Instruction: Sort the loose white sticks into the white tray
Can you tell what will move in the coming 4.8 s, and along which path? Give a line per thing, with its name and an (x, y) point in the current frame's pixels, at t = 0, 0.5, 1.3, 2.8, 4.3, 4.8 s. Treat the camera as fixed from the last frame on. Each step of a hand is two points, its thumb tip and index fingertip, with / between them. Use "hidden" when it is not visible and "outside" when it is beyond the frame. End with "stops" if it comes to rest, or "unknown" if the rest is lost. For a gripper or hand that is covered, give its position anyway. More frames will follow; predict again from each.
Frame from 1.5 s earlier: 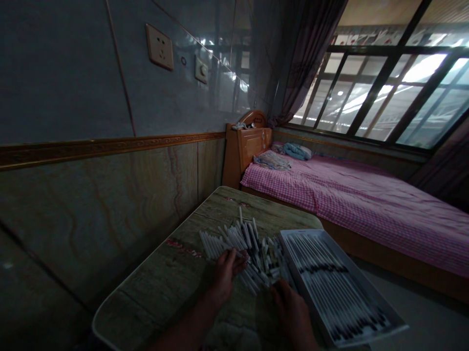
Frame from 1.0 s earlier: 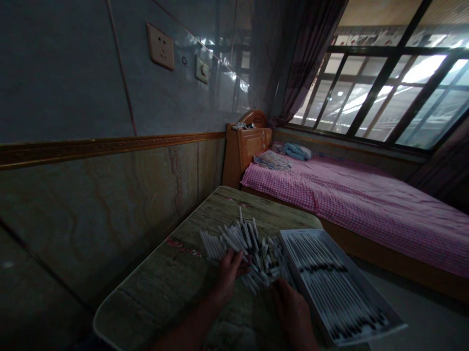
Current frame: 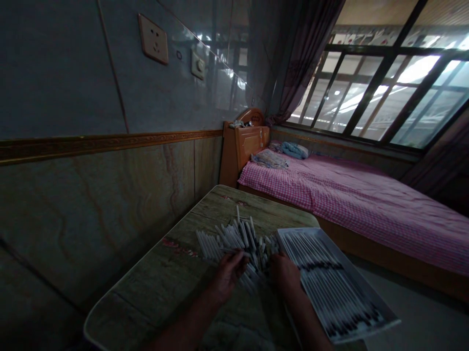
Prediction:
left hand: (243, 253)/(240, 252) (244, 254)/(242, 254) (249, 259)/(245, 257) (255, 267)/(251, 267) (258, 272)/(254, 271) (258, 272)/(253, 271)
right hand: (276, 263)/(271, 268) (272, 260)/(269, 259) (259, 264)/(258, 264) (265, 276)/(258, 276) unknown

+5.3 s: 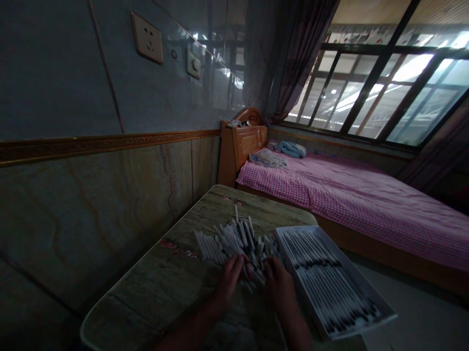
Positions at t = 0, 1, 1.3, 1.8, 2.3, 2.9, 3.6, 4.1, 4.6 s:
white pen-like stick: (250, 267) (254, 254) (255, 255) (256, 258) (258, 259) (259, 257) (270, 244) (296, 247) hidden
left hand: (245, 256)/(249, 262) (247, 264)/(252, 262) (248, 263)/(252, 264) (249, 265)/(253, 265) (250, 267)/(254, 265) (250, 268)/(254, 264) (250, 265)/(250, 253) (234, 249)/(238, 248) (236, 249)/(240, 251)

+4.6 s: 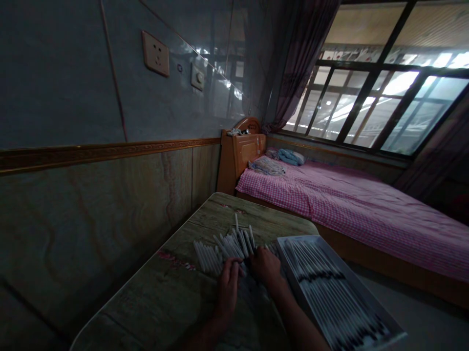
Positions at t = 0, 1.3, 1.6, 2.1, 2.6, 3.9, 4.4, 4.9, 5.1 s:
white pen-like stick: hidden hidden hidden (241, 266) (233, 260) (253, 278) (244, 266) stops
left hand: (238, 261)/(242, 263) (265, 292)/(266, 309) (248, 267)/(249, 267) (238, 262)/(238, 260) (236, 259)/(231, 253) (249, 270)/(246, 268) (246, 265)/(243, 264) stops

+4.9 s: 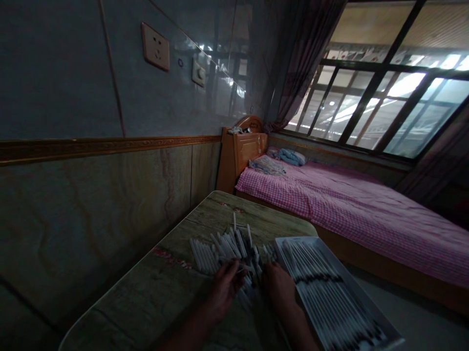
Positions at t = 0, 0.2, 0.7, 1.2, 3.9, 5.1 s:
white pen-like stick: (240, 266) (243, 265) (245, 268) (247, 270) (253, 290) (284, 278)
left hand: (241, 262)/(237, 263) (242, 264)/(240, 263) (244, 266)/(241, 264) (245, 266)/(241, 266) (258, 287)/(252, 288) (267, 284)/(273, 280)

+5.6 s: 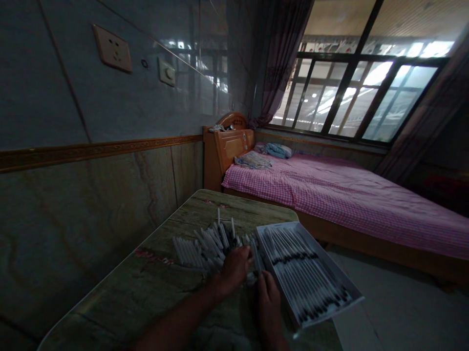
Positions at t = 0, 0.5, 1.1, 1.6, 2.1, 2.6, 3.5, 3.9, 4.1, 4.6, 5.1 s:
white pen-like stick: (256, 263) (232, 267) (228, 268) (236, 267) (235, 269) (235, 271) (230, 275) (252, 252) (273, 247) hidden hidden
left hand: (249, 261)/(254, 258) (217, 251)/(215, 242) (217, 252)/(213, 250) (217, 251)/(215, 248) (222, 257)/(219, 255) (224, 259)/(221, 256) (222, 256)/(223, 261) (215, 251)/(221, 248) (215, 250)/(220, 249) (212, 250)/(218, 249) (210, 247)/(215, 247)
right hand: (261, 275)/(257, 272) (245, 288)/(239, 279) (241, 290)/(236, 281) (252, 284)/(247, 278) (253, 285)/(247, 278) (251, 287)/(245, 279) (238, 285)/(232, 294) (259, 265)/(255, 271) (279, 250)/(277, 255) (256, 247)/(254, 248) (228, 239)/(229, 241)

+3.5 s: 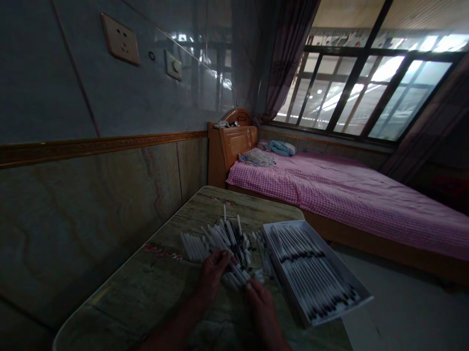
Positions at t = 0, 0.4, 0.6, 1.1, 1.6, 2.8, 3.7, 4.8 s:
white pen-like stick: (239, 272) (260, 249) (281, 244) hidden hidden hidden hidden hidden
left hand: (232, 253)/(232, 258) (225, 248)/(230, 245) (224, 247)/(228, 246) (221, 246)/(226, 246) (219, 243)/(223, 244) (222, 246)/(225, 252) stops
right hand: (248, 282)/(241, 290) (268, 262)/(263, 268) (286, 247)/(284, 253) (264, 244)/(261, 246) (235, 236)/(235, 238) (265, 270)/(260, 260) (248, 258)/(245, 256) (257, 284)/(247, 282)

